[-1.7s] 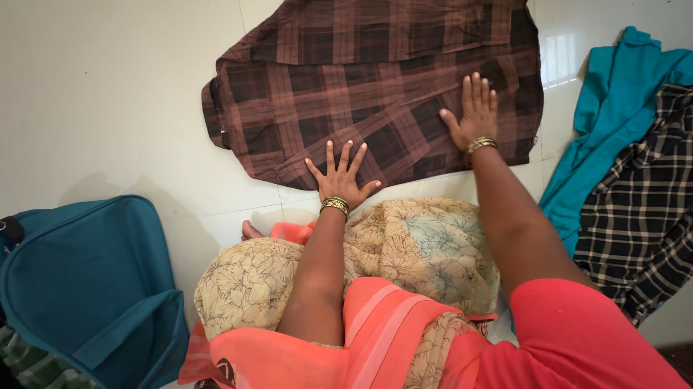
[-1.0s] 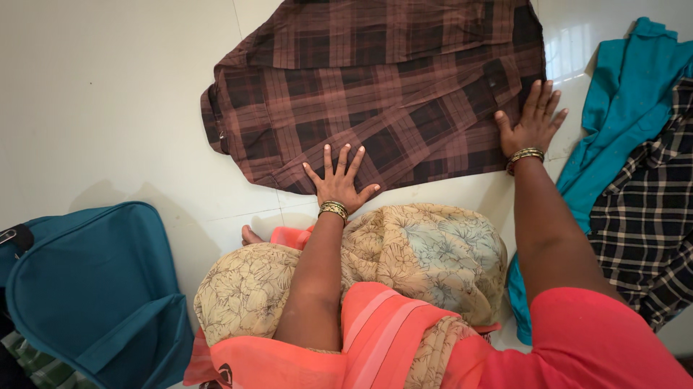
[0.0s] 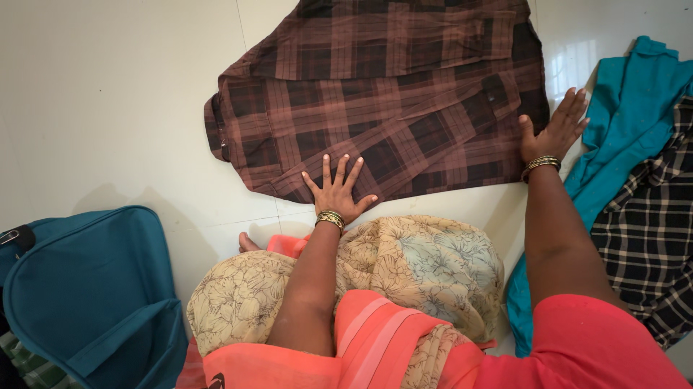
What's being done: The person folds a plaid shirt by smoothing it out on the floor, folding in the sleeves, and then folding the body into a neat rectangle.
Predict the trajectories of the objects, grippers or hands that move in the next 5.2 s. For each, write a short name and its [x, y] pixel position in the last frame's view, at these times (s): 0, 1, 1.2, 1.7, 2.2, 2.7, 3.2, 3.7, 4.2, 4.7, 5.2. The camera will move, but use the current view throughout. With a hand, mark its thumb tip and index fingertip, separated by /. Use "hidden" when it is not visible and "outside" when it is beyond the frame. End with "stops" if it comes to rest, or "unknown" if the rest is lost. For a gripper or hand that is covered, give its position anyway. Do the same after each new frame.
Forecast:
brown plaid shirt: [381, 99] [381, 99] [381, 99] [381, 99] [388, 102] [388, 104] [388, 103] [388, 95] [385, 85] stops
left hand: [377, 199]/[360, 160] [307, 217]/[302, 189] [267, 216]/[262, 200] [280, 214]/[278, 194] [278, 210]/[278, 194] [279, 210]/[278, 194] [280, 201]/[279, 195] [274, 185]/[272, 179] [268, 152]/[267, 151] [268, 142]/[264, 146] [269, 143]/[260, 143]
right hand: [518, 115]/[574, 91] [519, 198]/[536, 166] [516, 219]/[531, 190] [513, 219]/[523, 198] [513, 220]/[521, 203] [513, 219]/[521, 204] [515, 214]/[520, 204] [563, 148]/[567, 147] [536, 76]/[539, 75] [533, 76]/[542, 74] [531, 70]/[543, 67]

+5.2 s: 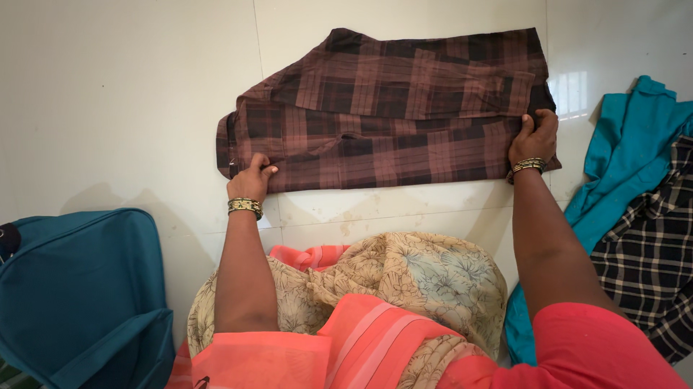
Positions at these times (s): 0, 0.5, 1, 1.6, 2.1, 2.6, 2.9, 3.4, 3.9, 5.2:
left hand: [275, 165]/[265, 165] [275, 166]/[260, 168] [305, 160]/[290, 159] [383, 168]/[365, 136] [384, 171]/[373, 140] [388, 176]/[374, 144] [385, 177]/[374, 143] [387, 182]/[373, 148] [386, 198]/[371, 163] [303, 84]/[293, 71]
right hand: [527, 115]/[538, 113] [529, 114]/[542, 112] [530, 114]/[546, 110] [538, 112]/[548, 114] [539, 117]/[546, 122] [477, 127]/[496, 113] [378, 173]/[386, 135] [499, 131]/[538, 111] [470, 123]/[511, 111] [420, 114]/[417, 114]

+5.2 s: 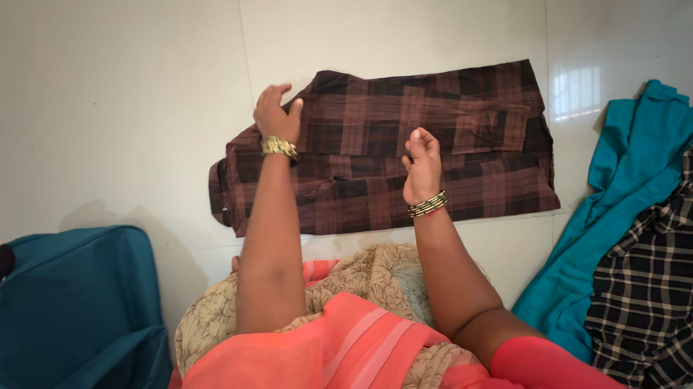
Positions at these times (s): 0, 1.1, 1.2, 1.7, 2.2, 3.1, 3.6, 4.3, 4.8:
brown plaid shirt: [388, 153] [394, 173] [389, 176] [377, 179] [376, 187] [370, 190] [364, 185] [367, 163] [361, 162]
left hand: [299, 102]/[289, 90] [306, 165]/[318, 159] [309, 183]/[320, 178] [320, 178]/[309, 180] [329, 187]/[314, 183] [323, 187]/[307, 181] [317, 184]/[300, 178] [316, 158]/[298, 149] [339, 168]/[327, 152]
right hand: [418, 132]/[415, 131] [434, 139]/[441, 138] [446, 141]/[458, 143] [525, 138]/[538, 137] [494, 135]/[478, 124] [505, 136]/[505, 116] [526, 122]/[535, 115] [511, 117]/[533, 102] [514, 132]/[519, 136]

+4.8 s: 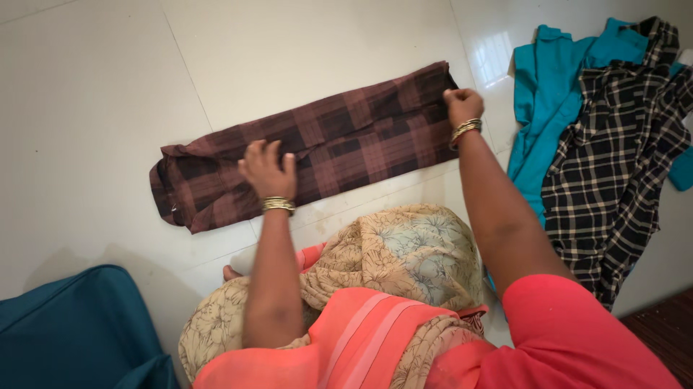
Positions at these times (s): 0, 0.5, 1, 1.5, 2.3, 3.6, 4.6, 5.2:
brown plaid shirt: [314, 149] [319, 149] [314, 147] [314, 147] [315, 148] [304, 139] stops
left hand: [291, 157]/[276, 144] [319, 162]/[306, 139] [318, 161]/[306, 139] [317, 161]/[304, 138] [314, 159]/[301, 136] [194, 140]/[172, 131] [292, 151]/[270, 126] [148, 210]/[144, 213]
right hand: [447, 90]/[452, 93] [450, 105]/[456, 108] [398, 106]/[409, 94] [396, 109]/[400, 79] [445, 82]/[458, 80] [341, 127]/[358, 90] [329, 120]/[344, 88] [326, 116]/[343, 84]

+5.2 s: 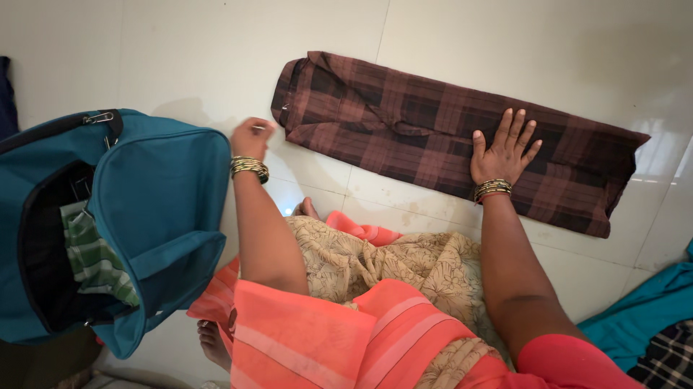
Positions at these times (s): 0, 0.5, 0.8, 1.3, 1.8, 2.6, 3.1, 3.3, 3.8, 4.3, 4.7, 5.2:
left hand: [273, 127]/[268, 127] [294, 143]/[286, 139] [292, 143]/[284, 141] [289, 141]/[281, 139] [370, 168]/[360, 149] [357, 170]/[348, 154] [329, 161]/[315, 148] [316, 153]/[300, 144] [313, 147]/[297, 142] [414, 108]/[397, 75] [380, 87]/[352, 59] [361, 94]/[319, 64]

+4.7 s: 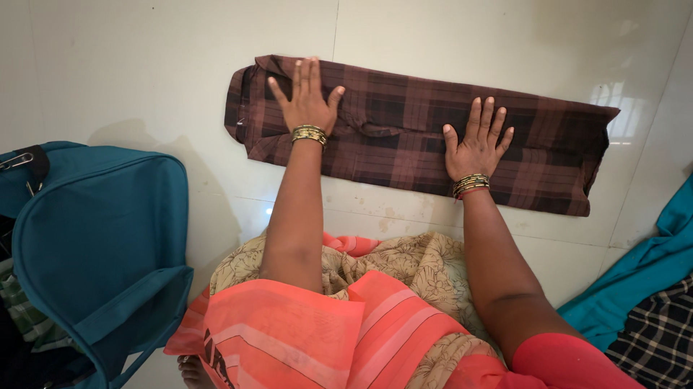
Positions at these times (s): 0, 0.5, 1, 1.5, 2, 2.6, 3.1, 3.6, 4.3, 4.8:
brown plaid shirt: [417, 134] [417, 134] [417, 134] [417, 134] [417, 134] [417, 134] [417, 134] [403, 149] [354, 141] [344, 143]
left hand: [342, 87]/[311, 58] [324, 95]/[276, 67] [347, 106]/[315, 83] [412, 134]/[397, 104] [411, 134]/[394, 105] [411, 136]/[394, 106] [412, 136]/[396, 106] [410, 136]/[394, 106] [375, 135]/[394, 102] [359, 140]/[390, 106]

